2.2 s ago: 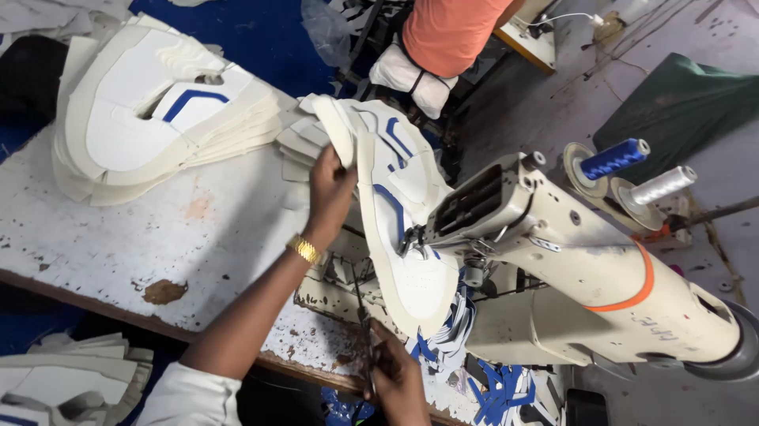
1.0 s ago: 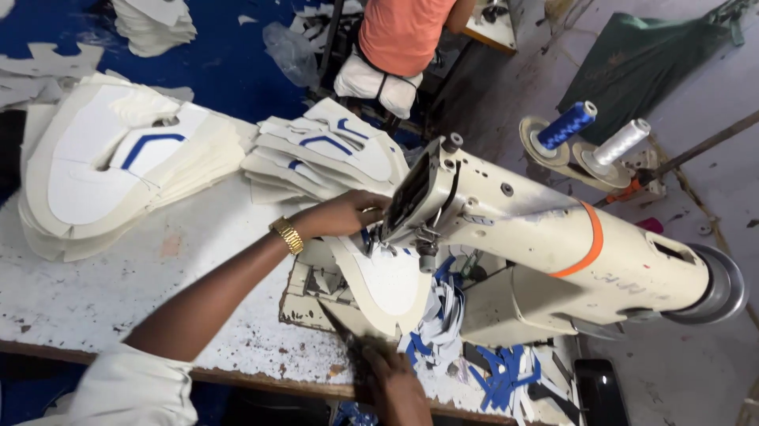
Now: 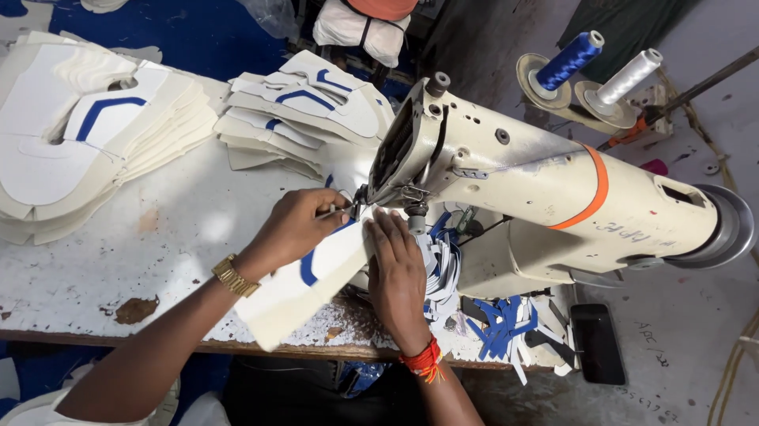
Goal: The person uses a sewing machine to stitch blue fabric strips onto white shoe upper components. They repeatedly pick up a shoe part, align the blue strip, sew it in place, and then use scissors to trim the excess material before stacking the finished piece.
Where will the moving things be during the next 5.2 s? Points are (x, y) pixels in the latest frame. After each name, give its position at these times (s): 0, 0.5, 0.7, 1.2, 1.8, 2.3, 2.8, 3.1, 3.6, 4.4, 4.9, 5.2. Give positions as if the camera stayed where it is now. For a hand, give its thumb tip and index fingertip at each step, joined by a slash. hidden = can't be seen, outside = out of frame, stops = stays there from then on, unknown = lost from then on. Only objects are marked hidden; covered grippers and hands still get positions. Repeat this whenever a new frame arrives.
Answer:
white shoe upper with blue trim: (332, 237) (348, 233) (351, 237) (345, 233) (345, 223) (343, 211) (339, 216) (338, 211) (335, 203) (341, 182) (333, 202) (333, 202)
left hand: (349, 218)/(345, 210) (347, 231)/(340, 212) (348, 239)/(342, 217) (342, 235)/(340, 208) (345, 240)/(339, 207) (343, 210)/(342, 185) (348, 203)/(355, 180) (343, 202)/(345, 178) (342, 217)/(334, 189) (347, 187)/(354, 176) (203, 170)/(170, 132) (121, 186)/(76, 131)
right hand: (377, 254)/(373, 217) (378, 244)/(371, 201) (373, 256)/(373, 214) (372, 261)/(362, 230) (378, 251)/(366, 222) (364, 242)/(367, 200) (382, 244)/(374, 202) (385, 257)/(367, 208) (381, 241)/(366, 206) (374, 250)/(365, 206) (364, 324)/(368, 294) (375, 320)/(376, 302)

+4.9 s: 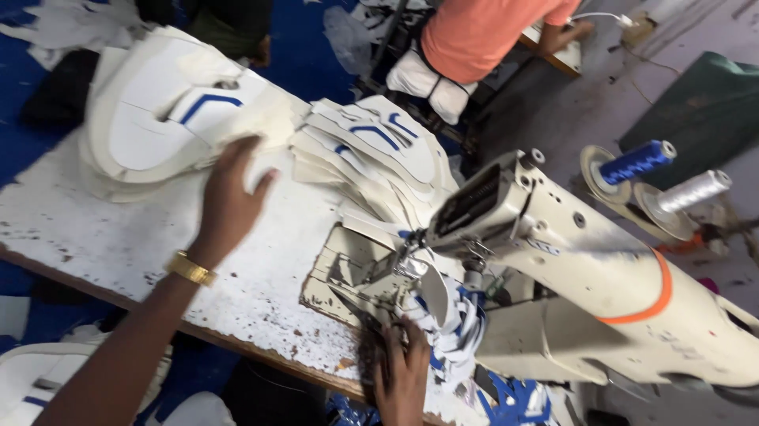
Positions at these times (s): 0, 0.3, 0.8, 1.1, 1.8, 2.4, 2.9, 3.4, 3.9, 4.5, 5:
white shoe upper with blue trim: (176, 109) (176, 109) (173, 133) (205, 222) (277, 311) (298, 292) (296, 290) (295, 290) (289, 291) (278, 309) (267, 309)
angled blue fabric strip: hidden hidden hidden hidden hidden hidden hidden hidden hidden (407, 318) (270, 294)
left hand: (276, 175)/(260, 137) (196, 174)/(175, 120) (200, 164)/(166, 112) (258, 264)/(231, 230) (252, 333)/(265, 329) (257, 317)/(255, 313) (259, 315)/(256, 306) (261, 314)/(261, 305) (258, 315)/(257, 303) (259, 333)/(256, 319) (256, 338)/(255, 319)
right hand: (384, 353)/(395, 324) (393, 353)/(397, 334) (399, 355)/(404, 337) (340, 350)/(345, 313) (311, 331)/(303, 325) (421, 342)/(420, 324) (435, 313)/(427, 296) (447, 309)/(437, 293) (437, 303)/(431, 294) (438, 311)/(430, 302) (282, 304)/(277, 295)

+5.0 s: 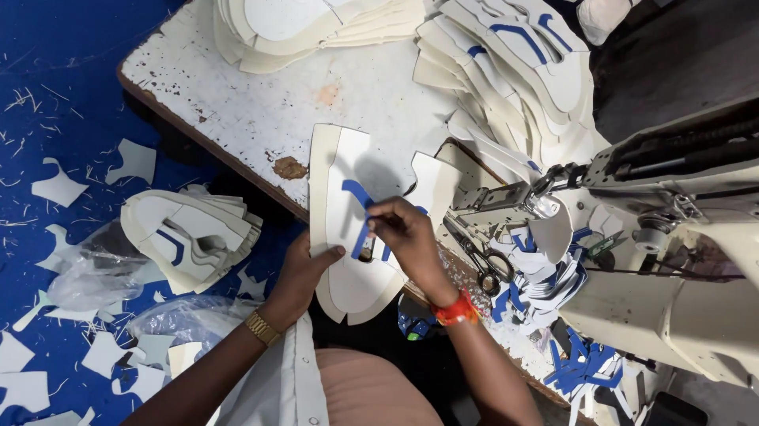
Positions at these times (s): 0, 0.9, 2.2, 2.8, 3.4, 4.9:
white shoe upper with blue trim: (370, 227) (369, 229) (389, 240) (393, 236) (416, 273) (448, 208)
angled blue fabric strip: (363, 211) (351, 211) (385, 222) (392, 219) (442, 254) (496, 212)
left hand: (341, 249)/(341, 231) (346, 249)/(343, 232) (370, 267)/(372, 244) (378, 259)/(385, 249) (391, 285)/(410, 277) (462, 189)/(471, 197)
right hand: (373, 224)/(370, 214) (358, 221)/(353, 211) (387, 224)/(378, 205) (396, 220)/(387, 200) (444, 262)/(449, 230) (499, 229)/(517, 207)

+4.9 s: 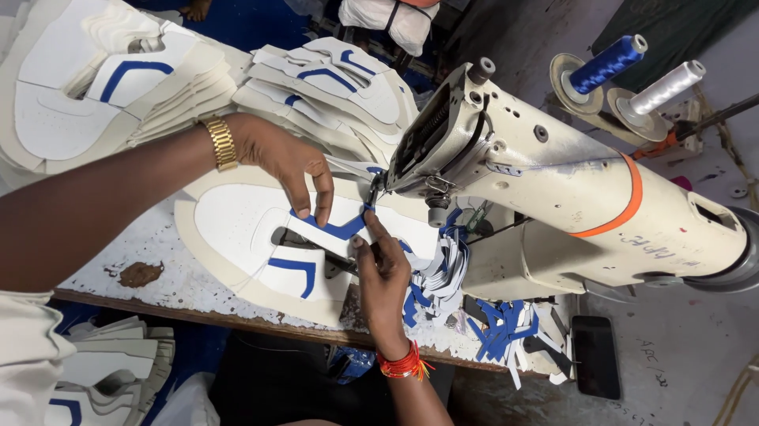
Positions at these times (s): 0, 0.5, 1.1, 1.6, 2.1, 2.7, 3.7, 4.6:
white shoe upper with blue trim: (302, 243) (301, 244) (315, 263) (338, 250) (357, 250) (379, 249) (386, 245) (388, 216)
angled blue fabric strip: (349, 228) (344, 229) (350, 229) (359, 212) (358, 205) (364, 214) (369, 213) (370, 177)
left hand: (301, 222)/(320, 224) (297, 223)/(315, 224) (312, 245)/(327, 238) (323, 231)/(339, 222) (345, 240)/(355, 226) (358, 250)/(363, 232) (365, 253)/(370, 229) (366, 213)/(360, 206)
right hand: (359, 242)/(370, 215) (355, 245)/(366, 213) (360, 242)/(361, 213) (366, 240)/(362, 212) (372, 241)/(364, 213) (445, 289)/(442, 246) (409, 279)/(416, 261) (415, 232)/(419, 223)

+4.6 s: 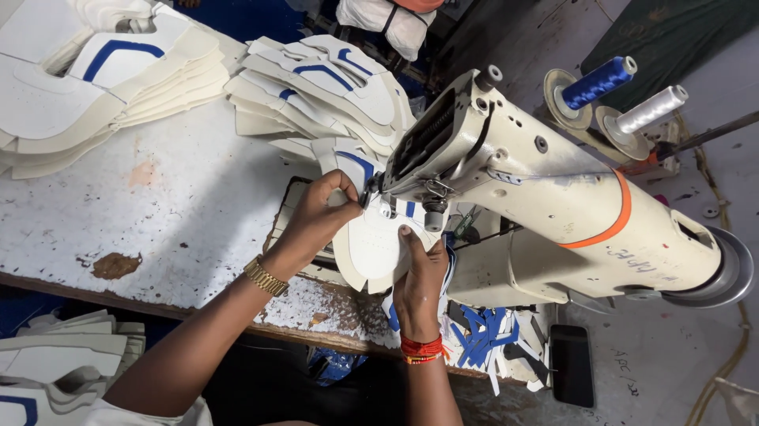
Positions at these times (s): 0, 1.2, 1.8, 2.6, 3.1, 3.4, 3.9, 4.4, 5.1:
black-handled metal scissors: hidden (357, 293) (314, 261) (324, 318) (331, 304) (346, 276) stops
white shoe upper with blue trim: (302, 149) (246, 137) (240, 166) outside (336, 72) stops
white shoe upper with blue trim: (382, 213) (362, 202) (362, 202) (362, 202) (376, 227) (327, 223) (332, 225) (352, 229) (353, 218)
angled blue fabric strip: (366, 173) (349, 173) (349, 173) (349, 173) (321, 201) (302, 218) (315, 230) (347, 256) (352, 233)
left hand: (361, 208)/(355, 202) (299, 182)/(285, 153) (301, 196)/(296, 190) outside (375, 188)/(385, 183) (349, 207)/(346, 204) (349, 210)/(350, 206) (349, 229)/(345, 207) (347, 215)/(347, 187)
right hand: (408, 230)/(412, 222) (370, 329)/(362, 300) (324, 288)/(321, 251) (324, 349)/(330, 317) (343, 335)/(348, 303) (382, 287)/(388, 258) (370, 252)/(371, 215) (379, 250)/(375, 207) (371, 245)/(371, 208)

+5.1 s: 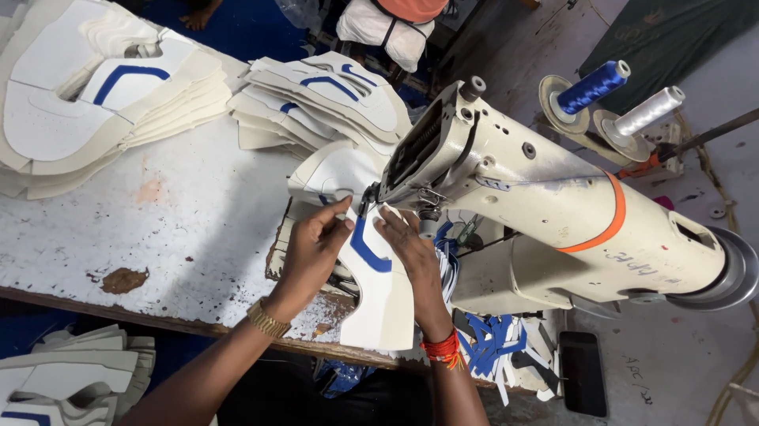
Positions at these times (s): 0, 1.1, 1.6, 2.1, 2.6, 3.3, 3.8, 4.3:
white shoe upper with blue trim: (358, 231) (353, 215) (356, 203) (359, 198) (366, 197) (353, 199) stops
white shoe upper with blue trim: (83, 85) (83, 85) (83, 85) (83, 85) (83, 85) (83, 85) (94, 94) (119, 175)
angled blue fabric strip: (358, 245) (361, 222) (362, 219) (363, 213) (364, 205) (375, 195) stops
left hand: (353, 228)/(351, 200) (362, 186)/(375, 174) (354, 224)/(343, 186) (362, 198)/(364, 171) (358, 196)/(373, 178) (268, 160)/(260, 131) (140, 165)/(115, 102) (198, 225)/(160, 186)
right hand: (377, 257)/(376, 221) (400, 266)/(388, 210) (398, 262)/(379, 214) (391, 254)/(381, 213) (388, 252)/(381, 212) (356, 314)/(358, 289) (377, 312)/(383, 291) (328, 325)/(338, 295)

